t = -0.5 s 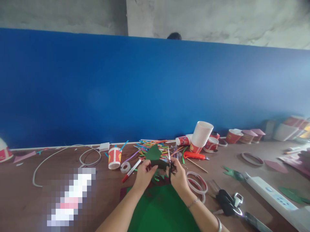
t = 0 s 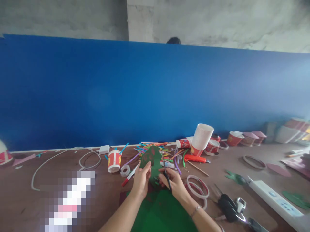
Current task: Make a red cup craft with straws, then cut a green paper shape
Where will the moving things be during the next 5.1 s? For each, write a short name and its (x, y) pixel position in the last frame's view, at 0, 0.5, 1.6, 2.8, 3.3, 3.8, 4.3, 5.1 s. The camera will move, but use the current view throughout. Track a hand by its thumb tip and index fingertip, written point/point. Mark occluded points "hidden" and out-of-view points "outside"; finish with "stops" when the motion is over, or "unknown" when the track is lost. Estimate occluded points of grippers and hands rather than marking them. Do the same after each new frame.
left hand: (152, 163)/(149, 164) (156, 164)/(156, 164) (154, 164)/(155, 167) (154, 164)/(155, 167) (155, 165)/(155, 169) (156, 166)/(156, 170) stops
right hand: (158, 175)/(158, 172) (158, 177)/(164, 181) (157, 181)/(161, 186) (156, 181)/(161, 186) (156, 181)/(159, 184) (157, 182)/(159, 184) (158, 180)/(161, 183) (159, 180)/(163, 184)

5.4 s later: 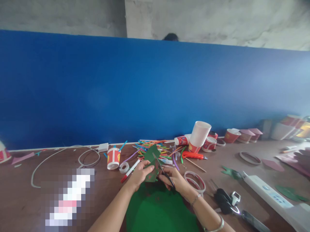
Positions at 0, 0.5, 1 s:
black-handled scissors: (163, 171) (168, 169) (170, 165)
left hand: (155, 166)/(153, 168) (159, 173)/(156, 176) (158, 165)/(159, 165)
right hand: (158, 178)/(161, 181) (161, 170)/(162, 173) (164, 166)/(165, 167)

